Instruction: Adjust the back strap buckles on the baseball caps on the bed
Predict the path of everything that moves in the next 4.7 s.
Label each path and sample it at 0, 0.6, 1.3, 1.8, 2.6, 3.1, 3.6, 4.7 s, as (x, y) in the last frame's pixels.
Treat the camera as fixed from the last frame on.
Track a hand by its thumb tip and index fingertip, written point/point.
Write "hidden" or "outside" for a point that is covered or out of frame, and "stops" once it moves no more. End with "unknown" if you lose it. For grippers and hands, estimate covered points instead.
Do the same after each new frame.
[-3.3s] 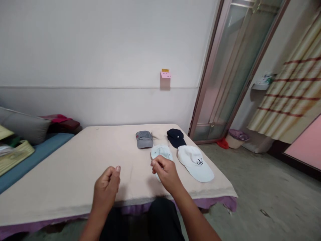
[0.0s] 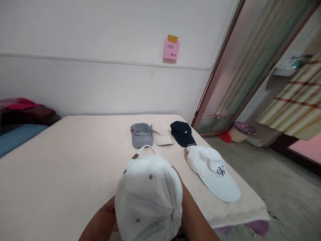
light blue baseball cap: (148, 197) (132, 200) (130, 197) (126, 197) (130, 210) (132, 212) (132, 211) (132, 209)
left hand: (123, 216)/(124, 201) (116, 189)/(121, 169) (117, 171)/(121, 166) (119, 170)/(123, 165) (130, 175)/(134, 172) (130, 175)/(134, 172) (131, 177)/(135, 170) (129, 177)/(133, 174)
right hand: (160, 161)/(158, 166) (153, 164)/(153, 166) (149, 164)/(147, 164) (134, 181)/(131, 179) (133, 175)/(128, 172) (135, 177)/(129, 172) (138, 170)/(135, 170) (139, 168)/(134, 169)

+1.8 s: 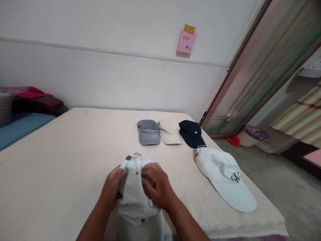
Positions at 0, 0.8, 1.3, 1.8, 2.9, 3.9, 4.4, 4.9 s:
light blue baseball cap: (138, 199) (142, 214) (143, 215) (143, 215) (143, 212) (144, 210) (141, 203) (131, 201)
left hand: (128, 168)/(131, 163) (140, 174)/(144, 171) (140, 173)/(143, 171) (140, 176)/(144, 169) (138, 176)/(142, 173) (132, 174)/(134, 173) (117, 166)/(121, 166) unknown
right hand: (145, 181)/(141, 178) (143, 174)/(138, 170) (144, 176)/(138, 170) (147, 169)/(145, 169) (149, 167)/(143, 168) (152, 164)/(147, 162) (158, 164)/(155, 167) (151, 169)/(145, 171)

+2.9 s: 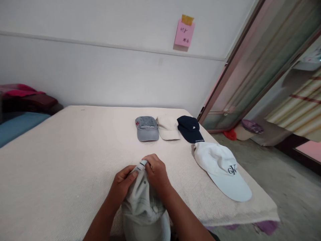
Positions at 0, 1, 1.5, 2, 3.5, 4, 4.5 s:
light blue baseball cap: (143, 206) (144, 205) (141, 198) (131, 196) hidden (30, 198) (30, 198)
left hand: (137, 172)/(142, 168) (132, 170)/(134, 169) (116, 163)/(120, 163) unknown
right hand: (148, 163)/(142, 164) (151, 159)/(146, 158) (157, 159)/(154, 163) (150, 165)/(144, 167) (142, 161)/(140, 161) (156, 162)/(154, 159) (234, 167)/(232, 162)

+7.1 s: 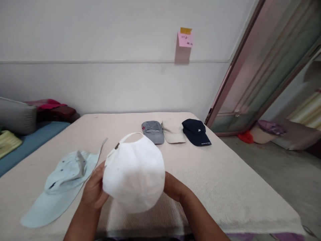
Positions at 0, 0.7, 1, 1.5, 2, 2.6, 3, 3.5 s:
white CK baseball cap: (134, 173) (132, 205) (138, 208) (150, 219) (149, 219) (148, 212) (134, 201) (143, 180)
left hand: (108, 166)/(113, 156) (114, 176)/(114, 173) (131, 173)/(132, 172) (143, 180)/(146, 182) (146, 180)/(150, 178) (138, 177)/(140, 177) (115, 165)/(122, 165) (125, 174)/(133, 172)
right hand: (152, 185)/(148, 178) (155, 199)/(148, 194) (157, 176)/(155, 176) (150, 176)/(148, 175) (153, 170)/(148, 172) (149, 171)/(151, 174) (149, 169)/(143, 176) (165, 154)/(162, 149)

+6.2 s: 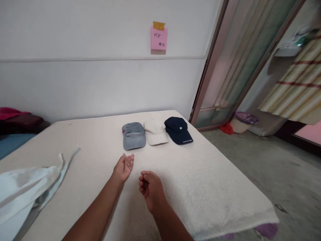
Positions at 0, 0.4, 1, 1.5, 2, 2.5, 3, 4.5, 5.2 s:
gray Always baseball cap: (134, 135) (134, 135) (117, 167) (117, 210) (126, 208) (121, 208) (116, 219) (129, 234) (132, 236)
left hand: (127, 155)/(129, 154) (129, 144)/(131, 144) (104, 192)/(100, 196) outside (99, 190)/(109, 189) (103, 202)/(106, 190) (96, 199)/(101, 200) (124, 189)/(126, 188) (128, 191)/(128, 192)
right hand: (144, 176)/(144, 173) (149, 173)/(148, 170) (140, 178)/(140, 177) (132, 174)/(124, 176) (138, 198)/(134, 184) (139, 200)/(134, 184) (142, 182)/(131, 189) (131, 184)/(125, 185) (131, 188)/(127, 188)

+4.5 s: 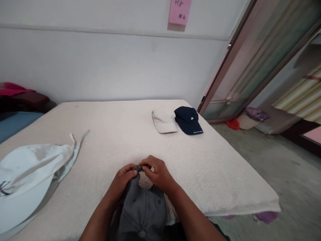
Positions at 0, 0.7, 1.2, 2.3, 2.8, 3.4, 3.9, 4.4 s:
left hand: (139, 171)/(140, 170) (142, 173)/(141, 174) (141, 173)/(141, 175) (139, 171)/(141, 173) (139, 173)/(140, 177) (140, 172)/(142, 174) (141, 173)/(141, 176) (134, 170)/(135, 168)
right hand: (145, 167)/(139, 167) (145, 170)/(141, 170) (144, 169)/(141, 171) (146, 166)/(140, 164) (143, 173)/(137, 172) (144, 169)/(142, 170) (145, 170)/(143, 168) (141, 170)/(143, 172)

